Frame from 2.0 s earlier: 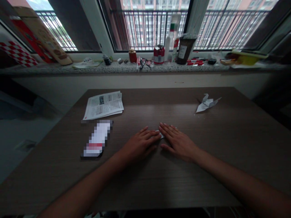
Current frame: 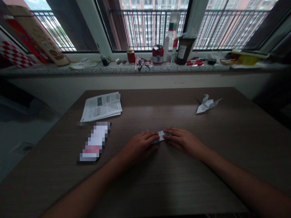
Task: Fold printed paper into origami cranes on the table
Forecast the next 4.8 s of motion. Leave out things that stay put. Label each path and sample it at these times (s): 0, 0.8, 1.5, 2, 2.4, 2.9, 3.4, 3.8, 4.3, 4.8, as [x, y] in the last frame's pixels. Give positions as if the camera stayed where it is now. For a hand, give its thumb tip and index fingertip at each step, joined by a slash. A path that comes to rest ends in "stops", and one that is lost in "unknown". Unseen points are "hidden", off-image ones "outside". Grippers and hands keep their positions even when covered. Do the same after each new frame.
left hand: [156, 147]/[161, 139] [155, 140]/[158, 139] [155, 143]/[161, 140] [157, 144]/[160, 139] [156, 144]/[160, 139] [153, 143]/[159, 139] [156, 144]/[158, 140] [154, 142]/[157, 141] [155, 140]/[157, 140] [156, 139]/[156, 138]
right hand: [170, 143]/[161, 138] [168, 141]/[163, 138] [168, 136]/[163, 133] [168, 138]/[164, 134] [166, 143]/[161, 139] [167, 143]/[160, 140] [166, 143]/[161, 141] [167, 142]/[162, 142] [165, 139]/[163, 141] [164, 139]/[165, 137]

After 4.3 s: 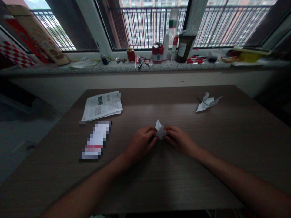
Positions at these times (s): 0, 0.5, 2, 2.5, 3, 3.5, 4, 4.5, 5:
left hand: [156, 138]/[157, 138] [156, 137]/[156, 136] [155, 141]/[159, 134] [156, 142]/[159, 135] [153, 150]/[161, 139] [153, 150]/[161, 140] [154, 150]/[162, 140] [153, 150]/[162, 140] [152, 147]/[159, 136]
right hand: [165, 137]/[164, 139] [164, 137]/[166, 135] [166, 134]/[163, 133] [167, 133]/[164, 133] [168, 131]/[166, 132] [168, 131]/[167, 132] [166, 136]/[164, 131] [159, 151]/[156, 130] [160, 151]/[156, 130]

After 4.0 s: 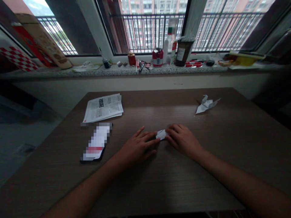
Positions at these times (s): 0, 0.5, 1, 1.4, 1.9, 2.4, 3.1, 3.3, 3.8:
left hand: [154, 152]/[162, 141] [153, 151]/[162, 141] [153, 149]/[159, 138] [152, 147]/[159, 138] [153, 152]/[161, 143] [153, 151]/[160, 142] [155, 146]/[160, 140] [156, 145]/[158, 140] [156, 142]/[158, 141]
right hand: [166, 137]/[165, 132] [160, 153]/[156, 131] [160, 153]/[157, 132] [160, 154]/[156, 132] [160, 153]/[157, 130] [165, 146]/[163, 126] [166, 142]/[161, 138] stops

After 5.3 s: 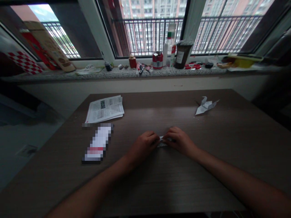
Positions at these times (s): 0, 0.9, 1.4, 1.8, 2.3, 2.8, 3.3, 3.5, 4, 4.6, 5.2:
partly folded printed paper: [161, 140] [162, 141] [162, 140] [162, 140] [160, 139] [161, 139] [161, 138] [160, 137] [160, 137] [162, 136] [163, 135]
left hand: [159, 142]/[159, 143] [156, 141]/[156, 143] [155, 142]/[158, 141] [156, 146]/[158, 142] [154, 145]/[157, 140] [155, 146]/[158, 140] [156, 141]/[157, 140] [155, 140]/[157, 140] [155, 139]/[157, 138] [155, 143]/[161, 141] [160, 157]/[165, 144]
right hand: [164, 141]/[165, 141] [170, 140]/[167, 140] [170, 138]/[170, 139] [170, 139]/[171, 141] [167, 147]/[162, 141] [166, 144]/[163, 141] [167, 140]/[165, 139] [167, 139]/[165, 139] [166, 137]/[164, 137] [167, 137]/[166, 136] [171, 144]/[164, 133]

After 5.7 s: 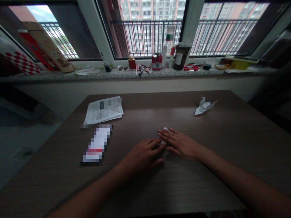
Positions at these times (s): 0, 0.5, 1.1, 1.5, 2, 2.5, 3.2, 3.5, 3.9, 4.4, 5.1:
left hand: [162, 162]/[166, 145] [163, 163]/[168, 149] [161, 162]/[168, 148] [158, 158]/[167, 148] [159, 157]/[168, 145] [159, 143]/[159, 135] [159, 143]/[161, 135] [159, 144]/[160, 132] [158, 143]/[160, 140] [157, 144]/[160, 142] [159, 146]/[161, 144]
right hand: [166, 151]/[158, 135] [165, 145]/[159, 130] [167, 142]/[160, 129] [165, 143]/[158, 132] [168, 140]/[164, 134] [167, 142]/[164, 136] [167, 141]/[163, 133] [167, 142]/[164, 135] [167, 142]/[165, 137] [168, 142]/[165, 142] [168, 147]/[162, 145]

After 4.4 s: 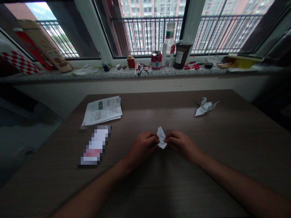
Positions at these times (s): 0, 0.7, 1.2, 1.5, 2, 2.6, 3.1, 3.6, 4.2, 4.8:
left hand: [156, 146]/[159, 144] [159, 148]/[160, 146] [155, 145]/[160, 142] [152, 148]/[160, 143] [154, 148]/[158, 145] [154, 147]/[159, 144] [153, 148]/[162, 145] [155, 151]/[162, 145] stops
right hand: [167, 144]/[164, 144] [168, 149]/[162, 147] [169, 151]/[160, 146] [169, 152]/[160, 144] [168, 151]/[160, 144] [168, 147]/[160, 143] [168, 147]/[159, 142] [167, 147]/[159, 142] [169, 147]/[159, 144] [170, 151]/[159, 145]

